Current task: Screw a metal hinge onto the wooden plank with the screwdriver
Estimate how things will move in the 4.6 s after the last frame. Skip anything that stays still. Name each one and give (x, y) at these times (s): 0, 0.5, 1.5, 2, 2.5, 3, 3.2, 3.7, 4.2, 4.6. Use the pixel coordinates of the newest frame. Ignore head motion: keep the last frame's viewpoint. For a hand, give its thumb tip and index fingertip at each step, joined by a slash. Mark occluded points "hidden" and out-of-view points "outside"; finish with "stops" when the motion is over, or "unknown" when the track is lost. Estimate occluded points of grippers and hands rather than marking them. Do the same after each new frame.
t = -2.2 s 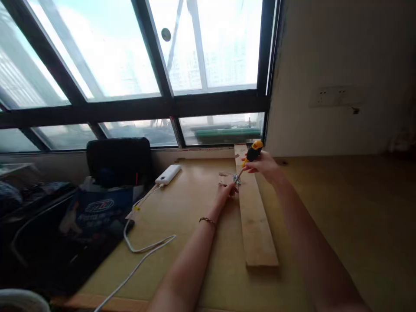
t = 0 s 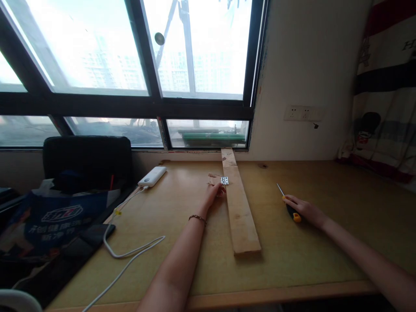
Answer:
right hand: (300, 207)/(283, 202) (298, 200)/(285, 193) (223, 182)/(224, 181) (221, 189)/(225, 172) (221, 188)/(224, 175) (223, 185)/(224, 175) (223, 185)/(224, 174) (221, 188)/(224, 175) stops

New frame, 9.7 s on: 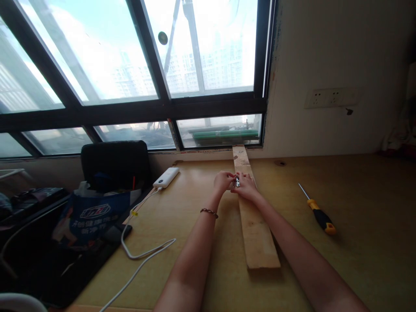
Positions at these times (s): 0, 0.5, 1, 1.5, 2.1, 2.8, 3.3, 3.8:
small wooden block: hidden (224, 184) (224, 184) (224, 184) (224, 184) (226, 187) (227, 191) (230, 192)
left hand: (236, 178)/(234, 177) (218, 168)/(223, 171) (198, 192)/(198, 193) (195, 196)/(193, 193) (197, 190)/(197, 191) (200, 191)/(196, 189) (205, 191)/(205, 194) (230, 193)/(220, 193)
right hand: (231, 191)/(236, 174) (231, 191)/(234, 176) (232, 191)/(234, 176) (232, 191)/(234, 176) (231, 191)/(234, 176) (233, 191)/(234, 176) (234, 192)/(234, 176) (261, 189)/(264, 179)

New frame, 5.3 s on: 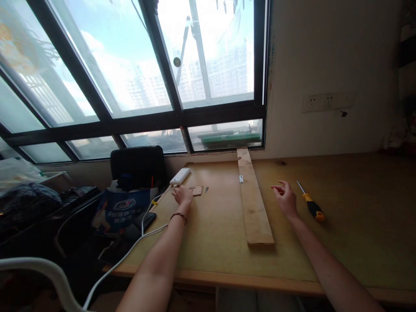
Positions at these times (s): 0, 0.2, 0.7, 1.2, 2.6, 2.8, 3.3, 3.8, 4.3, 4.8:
yellow and black screwdriver: (311, 203) (311, 203) (311, 203) (311, 203) (295, 186) (269, 161) (255, 150) (253, 154) (250, 155) (247, 156)
left hand: (192, 188)/(187, 187) (203, 191)/(204, 188) (209, 193)/(212, 191) (210, 195)/(213, 191) (243, 178)/(244, 178) stops
right hand: (274, 188)/(278, 182) (275, 187)/(278, 182) (274, 187)/(278, 182) (274, 187)/(278, 182) (296, 182)/(292, 176) (274, 162)/(271, 154) (249, 151)/(252, 157) (248, 154)/(250, 161) (245, 157)/(249, 158) (243, 156)/(248, 155)

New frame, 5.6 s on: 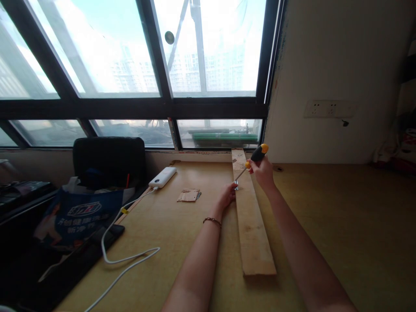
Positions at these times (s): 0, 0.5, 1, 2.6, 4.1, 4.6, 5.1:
yellow and black screwdriver: (254, 159) (253, 160) (252, 161) (253, 163) (273, 179) (289, 210) (289, 210)
right hand: (250, 158)/(255, 159) (247, 160)/(254, 159) (245, 161)/(251, 159) (245, 164)/(253, 160) (267, 178)/(269, 174) (294, 212)/(282, 206) (296, 211)/(282, 204)

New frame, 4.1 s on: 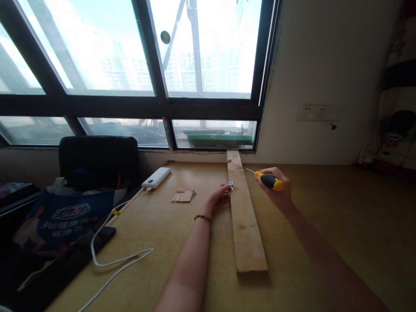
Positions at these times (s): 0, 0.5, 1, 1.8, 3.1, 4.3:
yellow and black screwdriver: (265, 179) (281, 209) stops
right hand: (260, 178)/(262, 174) (285, 210)/(274, 205) (288, 209)/(275, 203) (239, 186)/(231, 183) stops

